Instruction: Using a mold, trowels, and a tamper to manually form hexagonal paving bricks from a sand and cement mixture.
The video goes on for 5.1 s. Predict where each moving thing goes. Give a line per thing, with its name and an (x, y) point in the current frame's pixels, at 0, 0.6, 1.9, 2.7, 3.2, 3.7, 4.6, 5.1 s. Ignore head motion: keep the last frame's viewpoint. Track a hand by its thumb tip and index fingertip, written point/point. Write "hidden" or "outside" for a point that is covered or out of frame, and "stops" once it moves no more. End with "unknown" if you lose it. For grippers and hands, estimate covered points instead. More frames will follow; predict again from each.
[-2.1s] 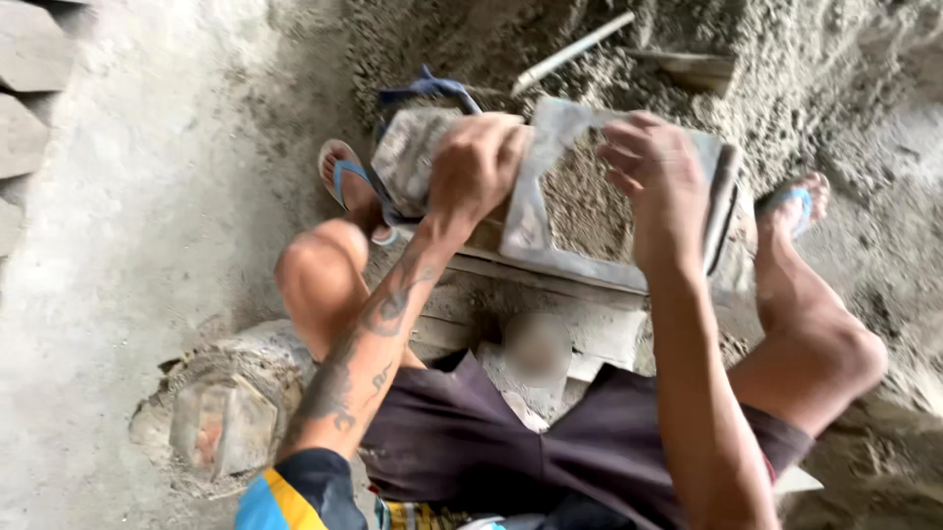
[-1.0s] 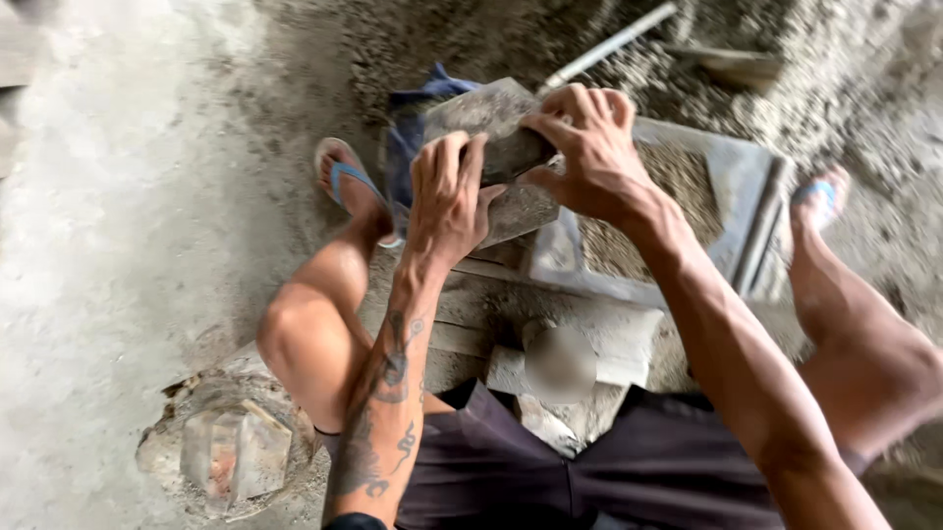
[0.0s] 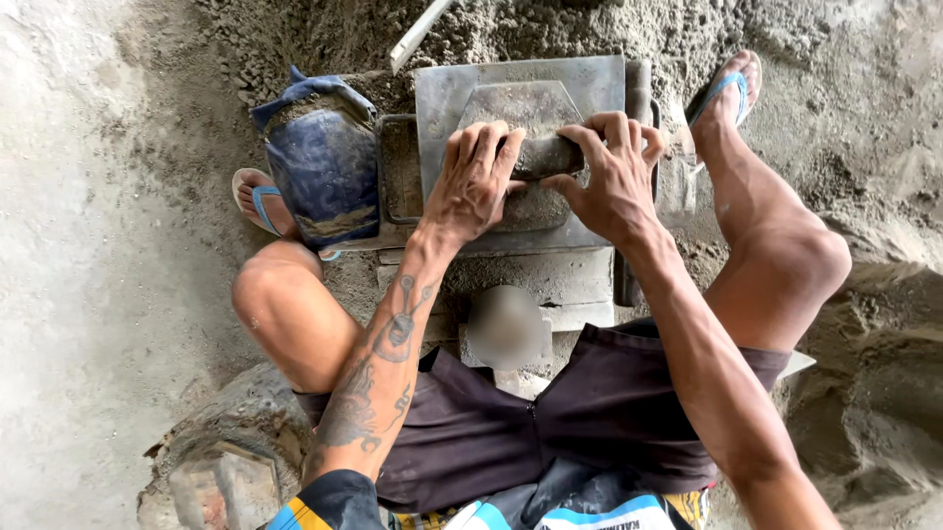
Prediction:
metal tamper rod: (635, 180) (635, 180) (564, 200) (608, 107) (576, 220) (574, 325) (576, 167) (550, 203)
left hand: (522, 182)/(521, 132) (523, 189)/(519, 135) (454, 154)/(366, 136) (449, 163)/(353, 126) (448, 165)/(356, 129) stops
right hand: (546, 186)/(565, 133) (544, 188)/(560, 139) (565, 174)/(554, 236) (598, 194)/(556, 268) (581, 223)/(566, 279) (582, 328)/(582, 389) (588, 186)/(559, 252) (556, 217)/(546, 267)

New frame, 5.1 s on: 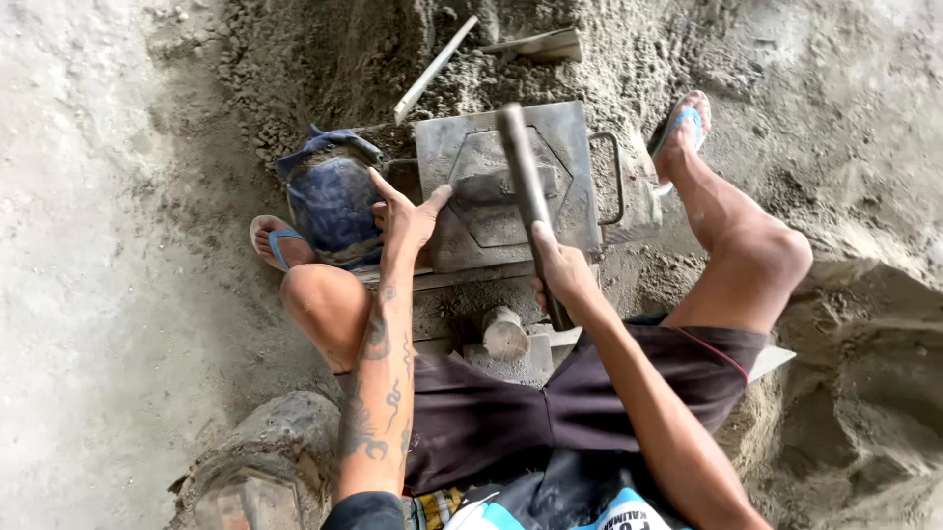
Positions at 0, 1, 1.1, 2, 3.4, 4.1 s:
hexagonal metal press lid with handle: (501, 187) (501, 187) (501, 187) (501, 187) (506, 187) (520, 351)
square metal mold with hexagonal cavity: (507, 187) (507, 187) (507, 187) (507, 187) (509, 194) (520, 348)
metal tamper rod: (535, 215) (561, 308) (560, 308) (568, 228) hidden (648, 192)
left hand: (447, 188)/(370, 171) (441, 186)/(366, 171) (443, 188)/(369, 173) (443, 185)/(374, 172) (375, 214)/(398, 247) (409, 327)/(419, 357)
right hand: (541, 225)/(536, 269) (568, 323)/(574, 372) (571, 331)/(578, 377) (580, 228)/(568, 281) (596, 139)/(596, 143) (606, 282)/(603, 292)

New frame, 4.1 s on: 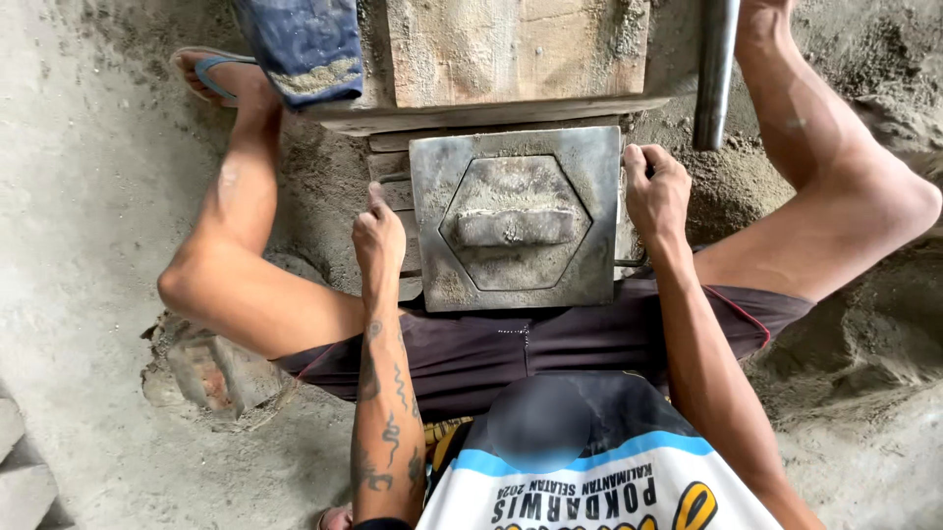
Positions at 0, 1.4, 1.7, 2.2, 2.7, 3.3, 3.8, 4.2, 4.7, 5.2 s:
hexagonal metal press lid with handle: (516, 224) (512, 225) (513, 220) (514, 221) (501, 222) outside (303, 1) stops
square metal mold with hexagonal cavity: (516, 221) (506, 172) (504, 160) stops
fresh hexagonal paving brick: hidden hidden hidden hidden hidden (516, 216) (516, 216) (516, 216) (521, 216) (455, 206)
left hand: (381, 182)/(397, 222) (418, 141)/(412, 154) (519, 231)/(499, 192) (523, 254)/(514, 198) (517, 246)/(501, 192) outside (306, 74)/(288, 66) (422, 182)/(418, 179) (422, 163)/(470, 160) (337, 156)/(409, 151)
right hand: (632, 147)/(626, 161) (571, 138)/(583, 140) (541, 202)/(535, 170) (522, 251)/(524, 197) (529, 248)/(520, 195) outside outside (640, 136)/(626, 137) (586, 138)/(576, 156) (557, 136)/(585, 93)

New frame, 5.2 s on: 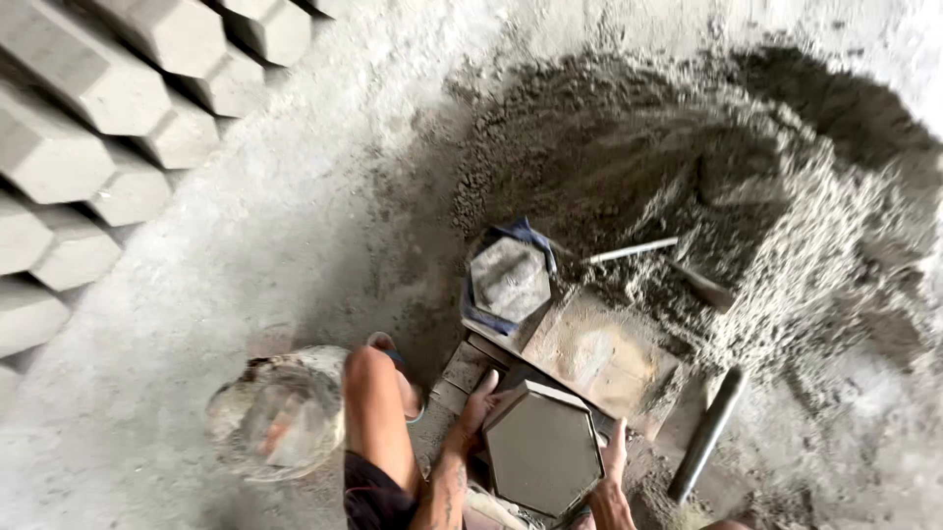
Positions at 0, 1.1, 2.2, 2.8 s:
fresh hexagonal paving brick: (542, 449) hidden outside outside
right hand: (597, 430)/(623, 414) outside outside outside

